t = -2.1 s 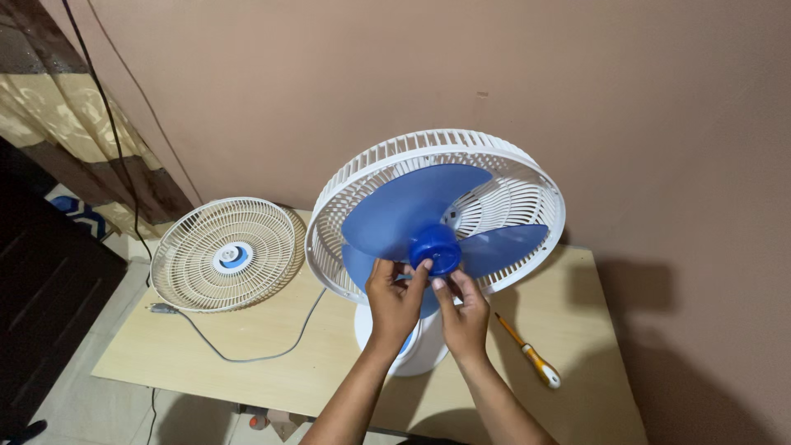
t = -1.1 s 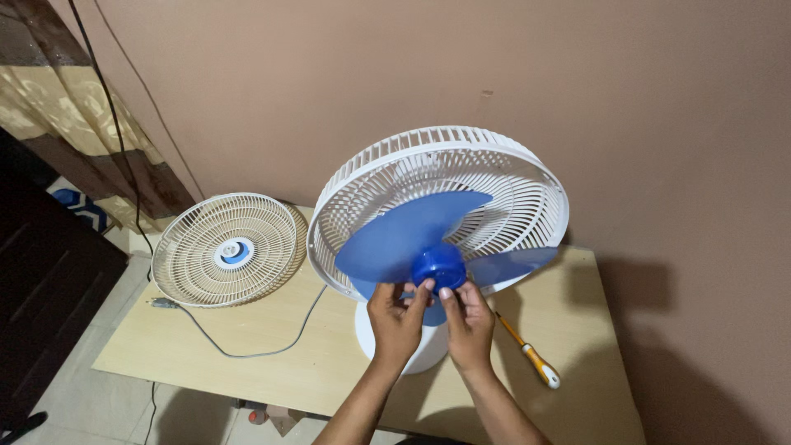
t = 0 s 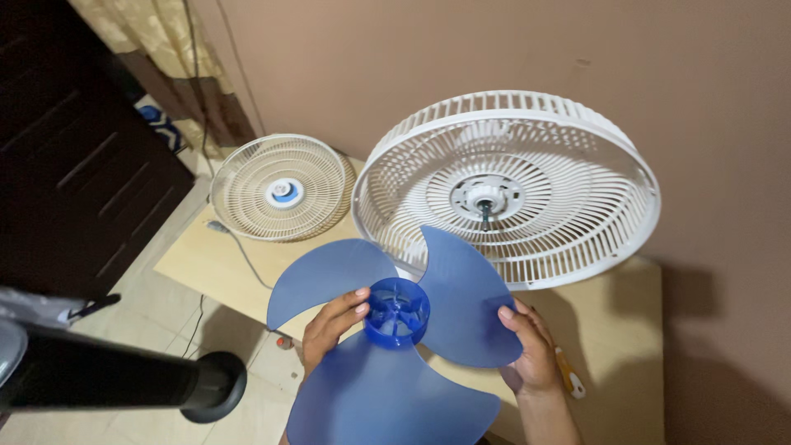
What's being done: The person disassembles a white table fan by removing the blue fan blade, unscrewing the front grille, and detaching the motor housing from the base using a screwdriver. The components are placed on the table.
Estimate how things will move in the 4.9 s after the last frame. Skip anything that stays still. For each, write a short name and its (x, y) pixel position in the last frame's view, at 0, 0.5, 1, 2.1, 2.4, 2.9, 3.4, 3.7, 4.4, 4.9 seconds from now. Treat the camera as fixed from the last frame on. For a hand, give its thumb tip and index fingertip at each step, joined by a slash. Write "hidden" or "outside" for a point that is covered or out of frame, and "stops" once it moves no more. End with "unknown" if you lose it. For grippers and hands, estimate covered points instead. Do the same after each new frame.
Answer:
blue three-blade fan propeller: (397, 313) (343, 337) (249, 336) (282, 191) (286, 195) (277, 192) stops
white plastic lock nut: (484, 201) (484, 201) (484, 201) (484, 201) (484, 201) (484, 201) (484, 201) (484, 201) (488, 196) (500, 196)
left hand: (367, 342)/(365, 308) (325, 378)/(308, 343) (230, 349)/(233, 347) (248, 259)/(236, 247) (245, 263)/(231, 251) (248, 272)/(233, 261) (282, 276)/(272, 258) (322, 273)/(307, 246) (477, 224)/(482, 182) (483, 205)/(501, 179)
right hand: (507, 312)/(483, 293) (472, 316)/(440, 293) (369, 339)/(374, 317) (328, 221)/(330, 221) (329, 227)/(329, 228) (326, 231)/(327, 235) (323, 278)/(326, 278) (389, 293)/(386, 282) (500, 224)/(516, 198) (484, 217)/(514, 194)

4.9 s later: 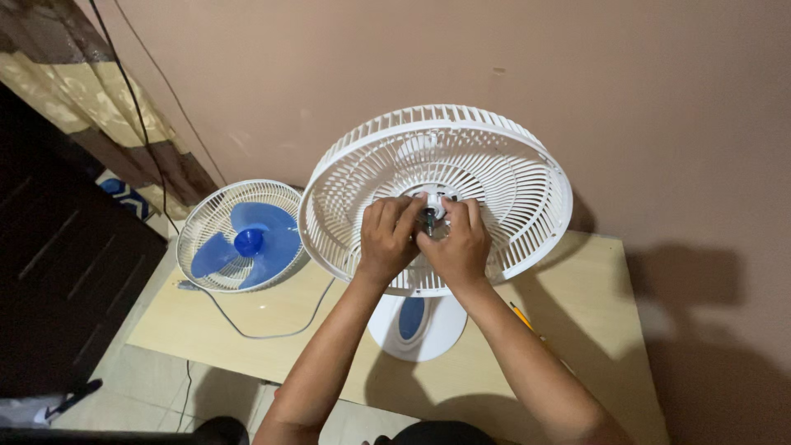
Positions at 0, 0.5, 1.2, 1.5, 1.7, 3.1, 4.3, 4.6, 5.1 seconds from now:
right hand: (423, 230)/(443, 204) (429, 221)/(445, 205) (431, 212)/(452, 206) (428, 212)/(450, 205) (429, 216)/(448, 203) (424, 226)/(443, 196) (428, 229)/(442, 190) (429, 232)/(445, 194) (431, 237)/(450, 198)

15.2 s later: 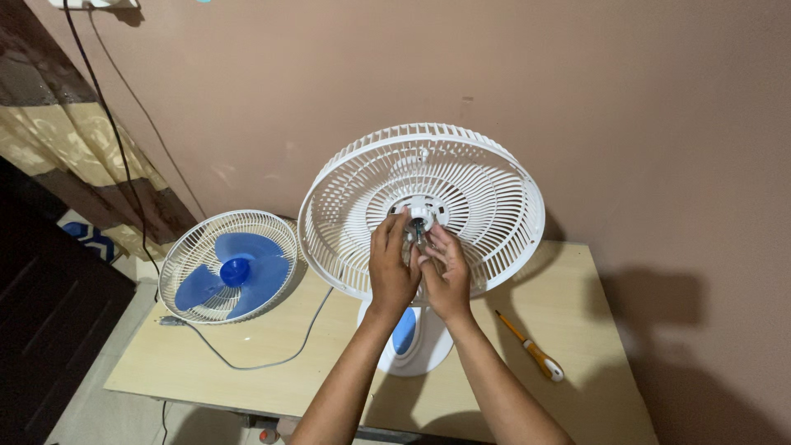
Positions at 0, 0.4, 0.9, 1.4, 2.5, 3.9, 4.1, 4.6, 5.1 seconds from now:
white plastic lock nut: (418, 218) (414, 219) (407, 226) (403, 226) (402, 230) (406, 226) (407, 226) (403, 230) (396, 241)
left hand: (413, 249)/(404, 210) (410, 249)/(390, 215) (401, 241)/(394, 226) (397, 244)/(385, 234) (393, 239)/(385, 227) (397, 242)/(392, 235) (388, 239)/(380, 221) (395, 245)/(391, 239) (391, 255)/(387, 241)
right hand: (423, 257)/(434, 224) (426, 257)/(437, 220) (423, 257)/(427, 219) (425, 255)/(429, 221) (422, 257)/(423, 226) (423, 241)/(432, 219) (423, 244)/(434, 224) (418, 235)/(417, 220) (409, 244)/(404, 231)

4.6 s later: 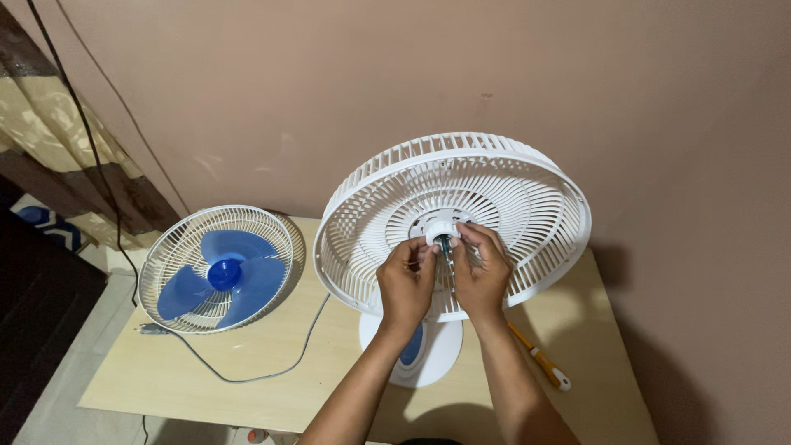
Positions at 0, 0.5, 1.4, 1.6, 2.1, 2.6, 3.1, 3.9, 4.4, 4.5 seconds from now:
white plastic lock nut: (441, 234) (436, 246) (262, 344) (259, 357) (270, 353) (262, 347) stops
left hand: (433, 249)/(426, 242) (430, 260)/(425, 246) (257, 359)/(247, 352) (250, 364)/(245, 362) (265, 352)/(259, 355) (262, 333)/(256, 334) (332, 255)/(317, 222) (322, 247)/(335, 232) (323, 254)/(332, 235) (322, 257)/(333, 238)
right hand: (459, 240)/(460, 225) (452, 250)/(449, 237) (383, 367)/(378, 352) (363, 385)/(356, 372) (339, 407)/(335, 393) (417, 353)/(418, 337) (579, 257)/(600, 232) (565, 246)/(553, 228) (560, 253)/(552, 236) (557, 258)/(549, 239)

